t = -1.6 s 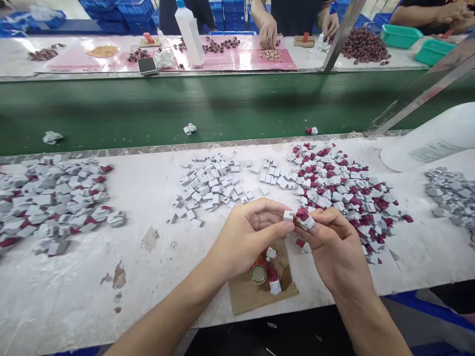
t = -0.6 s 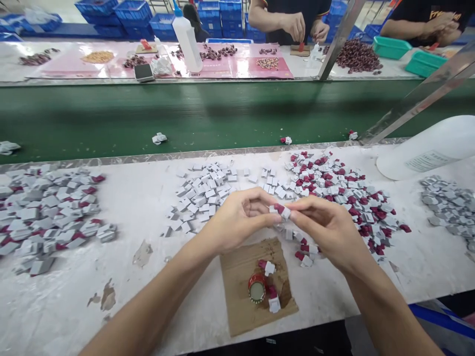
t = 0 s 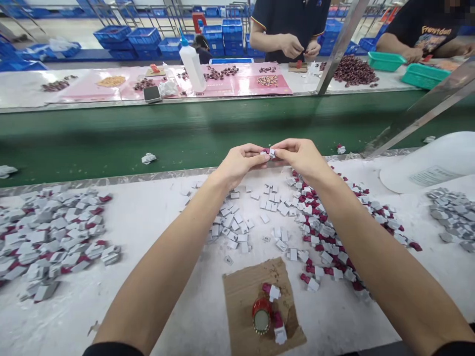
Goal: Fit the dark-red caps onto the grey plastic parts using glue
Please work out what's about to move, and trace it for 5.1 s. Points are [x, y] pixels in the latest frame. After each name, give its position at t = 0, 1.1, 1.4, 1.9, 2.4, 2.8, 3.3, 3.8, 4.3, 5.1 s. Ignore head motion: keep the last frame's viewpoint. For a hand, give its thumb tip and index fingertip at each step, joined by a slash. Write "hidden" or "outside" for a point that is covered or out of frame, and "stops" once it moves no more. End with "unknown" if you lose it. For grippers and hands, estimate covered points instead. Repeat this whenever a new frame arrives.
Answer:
grey part with dark-red cap: [269, 152] hidden hidden [200, 157] [216, 156] [129, 191] stops
small grey plastic piece: [263, 153] [275, 215] [261, 214] hidden hidden hidden hidden hidden hidden hidden
grey part with dark-red cap: [315, 172] [315, 172] [315, 172] [228, 160] [288, 152] [324, 197] [299, 294] outside outside [284, 353]
small grey plastic piece: hidden hidden hidden hidden hidden hidden [239, 261] [234, 276] [249, 289] [278, 292]
left hand: [271, 157]/[267, 154] [298, 235]/[285, 215] [279, 230]/[271, 213] [210, 160]/[202, 159] [219, 163]/[216, 159] [221, 204]/[223, 200] [234, 265]/[241, 264] [232, 281]/[238, 273] [251, 295]/[253, 285] [287, 305]/[292, 295]
right hand: [268, 151]/[271, 150] [294, 217]/[293, 215] [276, 215]/[275, 213] [219, 161]/[224, 155] [284, 154]/[288, 152] [321, 199]/[319, 196] [308, 303]/[295, 293] [293, 350]/[282, 354] [293, 343]/[284, 345] [295, 305]/[294, 299]

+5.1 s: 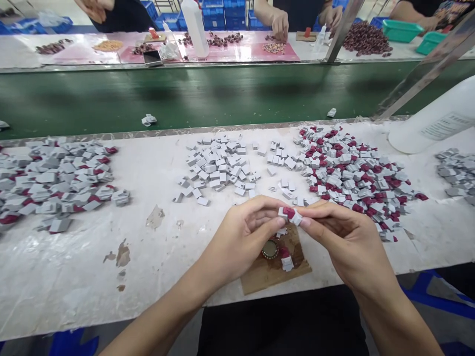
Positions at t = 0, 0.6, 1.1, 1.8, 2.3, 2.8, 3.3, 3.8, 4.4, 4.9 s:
grey part with dark-red cap: [293, 215] [264, 112] [226, 109] [119, 105] stops
grey part with dark-red cap: [332, 112] [332, 112] [296, 105] [292, 235] [281, 255] [276, 253] [278, 252] [304, 207] [292, 210] [258, 104]
small grey plastic piece: hidden hidden hidden [258, 153] [242, 214] [248, 224] [257, 212] [289, 204] [286, 212] hidden
grey part with dark-red cap: hidden hidden hidden hidden hidden hidden [365, 104] [365, 104] [365, 104] [334, 102]
left hand: [291, 219]/[296, 214] [259, 129]/[260, 128] [228, 119]/[223, 118] [256, 157]/[261, 154] [245, 213]/[248, 213] [245, 226]/[254, 224] [261, 216]/[262, 210] [298, 212]/[294, 201] [300, 220]/[298, 217] [256, 124]/[252, 121]
right hand: [299, 219]/[299, 212] [320, 118]/[316, 119] [297, 114]/[295, 113] [302, 241]/[298, 243] [291, 259]/[284, 263] [288, 259]/[283, 268] [293, 251]/[287, 253] [318, 208]/[320, 206] [301, 217]/[302, 216] [341, 109]/[337, 104]

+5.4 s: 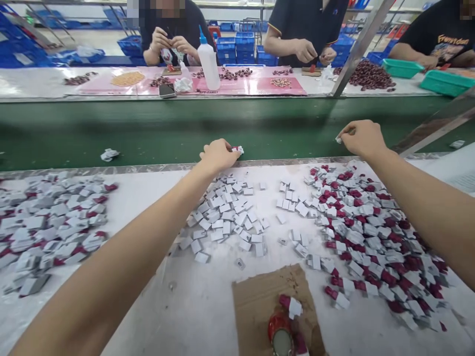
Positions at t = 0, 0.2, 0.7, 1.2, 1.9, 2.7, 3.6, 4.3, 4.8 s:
grey part with dark-red cap: [237, 150] [217, 154] [115, 169] stops
grey part with dark-red cap: [339, 138] [341, 151] [359, 291] outside outside outside outside [354, 344] [252, 143]
small grey plastic piece: hidden hidden hidden [265, 282] [251, 306] [252, 315] [302, 297] [303, 263] hidden
grey part with dark-red cap: hidden hidden hidden hidden hidden hidden [405, 190] [405, 190] [350, 147]
left hand: [241, 154]/[235, 152] [251, 170]/[249, 157] [290, 225]/[288, 219] [273, 292]/[279, 278] [252, 309]/[264, 310] [252, 317]/[267, 316] [314, 313]/[313, 296] [314, 272]/[317, 269] [248, 151]/[249, 146]
right hand: [335, 135]/[337, 139] [331, 147]/[332, 149] [338, 269]/[337, 249] outside/[342, 353] outside outside [332, 310]/[336, 305] [324, 278]/[318, 263] [344, 148]/[344, 148]

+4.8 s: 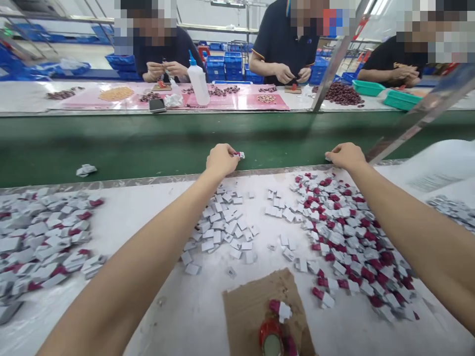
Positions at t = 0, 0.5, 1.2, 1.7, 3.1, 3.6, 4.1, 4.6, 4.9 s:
grey part with dark-red cap: [240, 155] [158, 219] stops
grey part with dark-red cap: [329, 156] [308, 164] outside outside outside outside outside outside outside
small grey plastic piece: hidden hidden [266, 236] [245, 304] [279, 309] [250, 308] [259, 325] outside outside
left hand: [237, 161]/[238, 157] [226, 172]/[226, 161] [268, 242]/[273, 238] [246, 307]/[247, 304] [287, 319]/[282, 309] [256, 320]/[253, 311] [264, 335]/[261, 326] outside/[268, 355] outside
right hand: [325, 157]/[325, 157] [307, 171]/[301, 169] outside outside [324, 326]/[334, 342] outside outside/[307, 354] outside outside

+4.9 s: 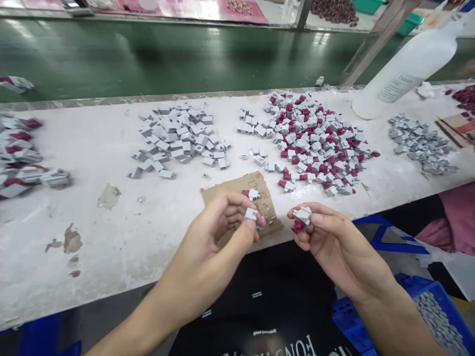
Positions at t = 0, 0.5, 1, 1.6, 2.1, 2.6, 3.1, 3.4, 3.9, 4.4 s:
grey part with dark-red cap: [301, 219] [265, 198] [229, 180] [232, 173] [239, 202] [234, 211] [230, 167] [232, 171] [220, 159] [156, 61]
small grey plastic piece: [251, 214] [225, 195] hidden hidden [209, 162] [218, 181] [237, 176] [240, 177] [229, 168] hidden
grey part with dark-red cap: [320, 81] [320, 81] [320, 81] [320, 81] [320, 81] [320, 81] [320, 81] [320, 81] [320, 81] [204, 88]
left hand: [255, 215]/[254, 216] [234, 193]/[233, 200] [237, 159]/[231, 167] [237, 160]/[230, 164] [214, 163]/[212, 164] [223, 186]/[221, 181] [247, 179]/[247, 173] [250, 182]/[249, 175] [236, 172]/[239, 167] [164, 74]/[160, 68]
right hand: [305, 212]/[296, 212] [279, 202]/[280, 195] [259, 195]/[249, 181] [250, 175]/[251, 180] [255, 206]/[255, 205] [254, 213]/[248, 215] [260, 178]/[264, 169] [256, 180]/[259, 173] [243, 173]/[243, 167] [201, 89]/[198, 81]

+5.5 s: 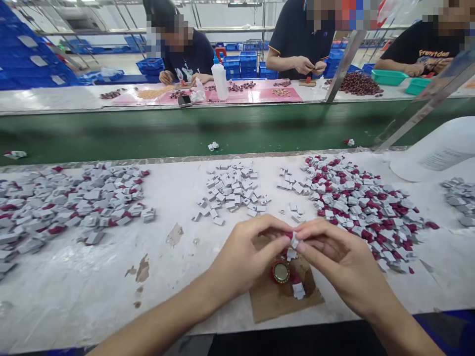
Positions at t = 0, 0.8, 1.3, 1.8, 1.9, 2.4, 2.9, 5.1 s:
grey part with dark-red cap: [292, 242] [297, 268] [292, 276] [289, 273] [289, 272] [290, 269] [298, 240] [221, 143]
small grey plastic piece: hidden [253, 215] [248, 237] [245, 246] [245, 247] [245, 254] [282, 236] hidden
left hand: [290, 236]/[295, 232] [249, 217]/[253, 218] [249, 241]/[251, 234] [250, 251]/[255, 244] [248, 250]/[255, 244] [245, 257]/[252, 250] [287, 244]/[287, 235] [238, 175]/[239, 175]
right hand: [299, 242]/[298, 240] [311, 278]/[307, 277] [306, 285]/[302, 286] [303, 281]/[296, 283] [303, 279]/[296, 281] [300, 278]/[293, 281] [309, 244]/[307, 233] unknown

